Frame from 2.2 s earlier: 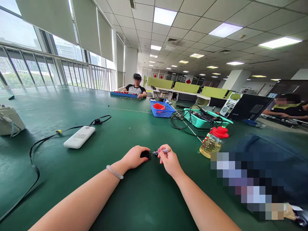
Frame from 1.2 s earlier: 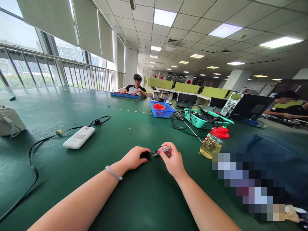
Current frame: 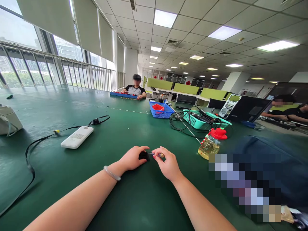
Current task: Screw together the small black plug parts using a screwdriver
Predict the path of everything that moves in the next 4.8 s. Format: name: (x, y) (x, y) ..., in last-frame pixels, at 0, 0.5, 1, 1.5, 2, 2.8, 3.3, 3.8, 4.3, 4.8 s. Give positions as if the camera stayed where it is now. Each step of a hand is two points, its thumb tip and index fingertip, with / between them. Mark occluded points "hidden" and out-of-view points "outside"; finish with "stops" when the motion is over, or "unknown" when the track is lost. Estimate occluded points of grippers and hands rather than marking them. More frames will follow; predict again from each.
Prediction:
small clear-handled screwdriver: (156, 154) (157, 156) (157, 155) (171, 147) (167, 149) (165, 150) (171, 148) (169, 149) stops
black square plug housing: (143, 155) (144, 156) (144, 156) (144, 156) (144, 156) (145, 157) (147, 161) (128, 168) (74, 151) (70, 157)
small black plug insert with metal contacts: (155, 154) (155, 154) (155, 154) (155, 154) (155, 154) (155, 154) (150, 160) (132, 167) (80, 149) hidden
left hand: (146, 161)/(149, 148) (146, 160)/(150, 149) (147, 159)/(151, 149) (138, 148)/(141, 146) (136, 149)/(139, 150) (151, 161)/(151, 147) (152, 165)/(153, 160) (132, 171)/(135, 167) (79, 152)/(82, 148) (61, 151)/(64, 143)
right hand: (156, 155)/(154, 157) (157, 155)/(156, 158) (157, 155)/(155, 158) (171, 144)/(172, 145) (168, 145)/(169, 146) (163, 148)/(162, 149) (174, 143)/(174, 143) (172, 144)/(173, 143) stops

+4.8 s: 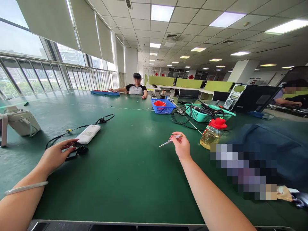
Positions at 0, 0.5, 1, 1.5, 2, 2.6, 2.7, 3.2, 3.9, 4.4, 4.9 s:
black square plug housing: (82, 151) (82, 150) (82, 149) (77, 149) (83, 152) (83, 152) (83, 152) (87, 150) stops
flat black plug plate: (72, 155) hidden hidden hidden hidden (74, 142) (76, 142) hidden hidden hidden hidden
left hand: (74, 145)/(76, 139) (81, 145)/(81, 143) (83, 146)/(82, 143) (84, 147)/(80, 148) (76, 149)/(75, 147) (74, 144)/(76, 135) (77, 146)/(80, 138) (82, 152)/(92, 145) (85, 151)/(94, 145) stops

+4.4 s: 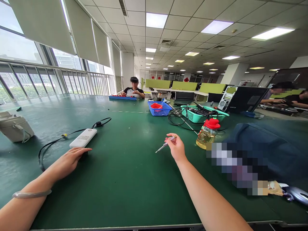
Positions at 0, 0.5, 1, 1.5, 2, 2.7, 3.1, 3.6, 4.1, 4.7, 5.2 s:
small clear-handled screwdriver: (166, 144) (165, 144) (165, 144) (165, 144) (165, 145) (166, 145) (166, 145) (166, 144) (165, 145) (165, 148) (160, 148)
black square plug housing: (84, 154) (83, 154) (84, 155) (83, 154) (82, 154) (81, 155) (82, 154) (84, 155) (92, 153) (149, 150) (147, 149)
flat black plug plate: hidden hidden hidden hidden hidden hidden hidden hidden (96, 153) (128, 152) (150, 152)
left hand: (81, 156)/(90, 149) (81, 156)/(89, 150) (81, 157)/(90, 150) (83, 157)/(88, 147) (80, 156)/(88, 148) (79, 156)/(87, 149) (83, 158)/(87, 147) (82, 158)/(89, 148) (95, 156)/(98, 146) (149, 150)/(154, 141) (149, 152)/(150, 146)
right hand: (166, 138)/(167, 136) (166, 138)/(167, 136) (166, 138)/(167, 136) (166, 138)/(167, 136) (166, 138)/(167, 136) (167, 138)/(167, 136) (166, 138)/(167, 136) (166, 138)/(167, 136) (164, 139)/(165, 137) (160, 142)/(164, 151) (156, 145)/(158, 152)

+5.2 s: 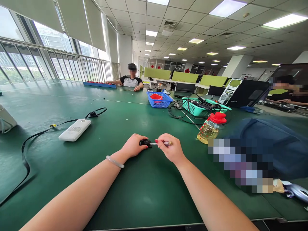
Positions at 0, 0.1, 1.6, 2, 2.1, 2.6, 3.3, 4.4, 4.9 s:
right hand: (156, 139)/(158, 147) (155, 141)/(157, 147) (156, 140)/(158, 149) (155, 141)/(157, 148) (155, 141)/(157, 148) (155, 141)/(157, 148) (153, 143)/(154, 147) (159, 136)/(160, 141) (160, 136)/(160, 141)

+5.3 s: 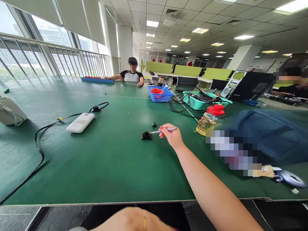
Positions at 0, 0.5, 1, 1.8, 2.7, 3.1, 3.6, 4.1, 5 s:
small clear-handled screwdriver: (163, 130) (161, 130) (159, 132) (156, 135) (157, 134) (156, 134) (165, 126) (157, 131) (159, 132)
flat black plug plate: (146, 138) (147, 138) (148, 139) (147, 139) (147, 138) (147, 135) (138, 131) hidden hidden
right hand: (160, 126)/(160, 132) (155, 129)/(158, 132) (153, 131)/(157, 134) (150, 136)/(152, 137) (151, 135)/(152, 137) (151, 135)/(152, 136) (162, 127)/(161, 125) (157, 132)/(154, 131) (160, 130)/(158, 130)

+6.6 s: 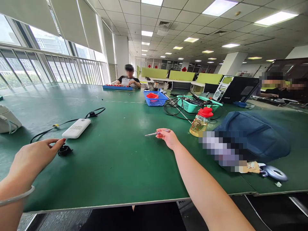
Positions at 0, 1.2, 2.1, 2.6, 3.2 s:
black square plug housing: (64, 151) (64, 151) (64, 149) (65, 151) (146, 140)
left hand: (68, 141)/(59, 142) (58, 149)/(60, 144) (64, 150)/(68, 136) (66, 152)/(69, 143) (145, 141)/(150, 134)
right hand: (159, 130)/(157, 130) (158, 131)/(157, 131) (158, 131)/(157, 131) (158, 131)/(157, 131) (162, 124)/(163, 132)

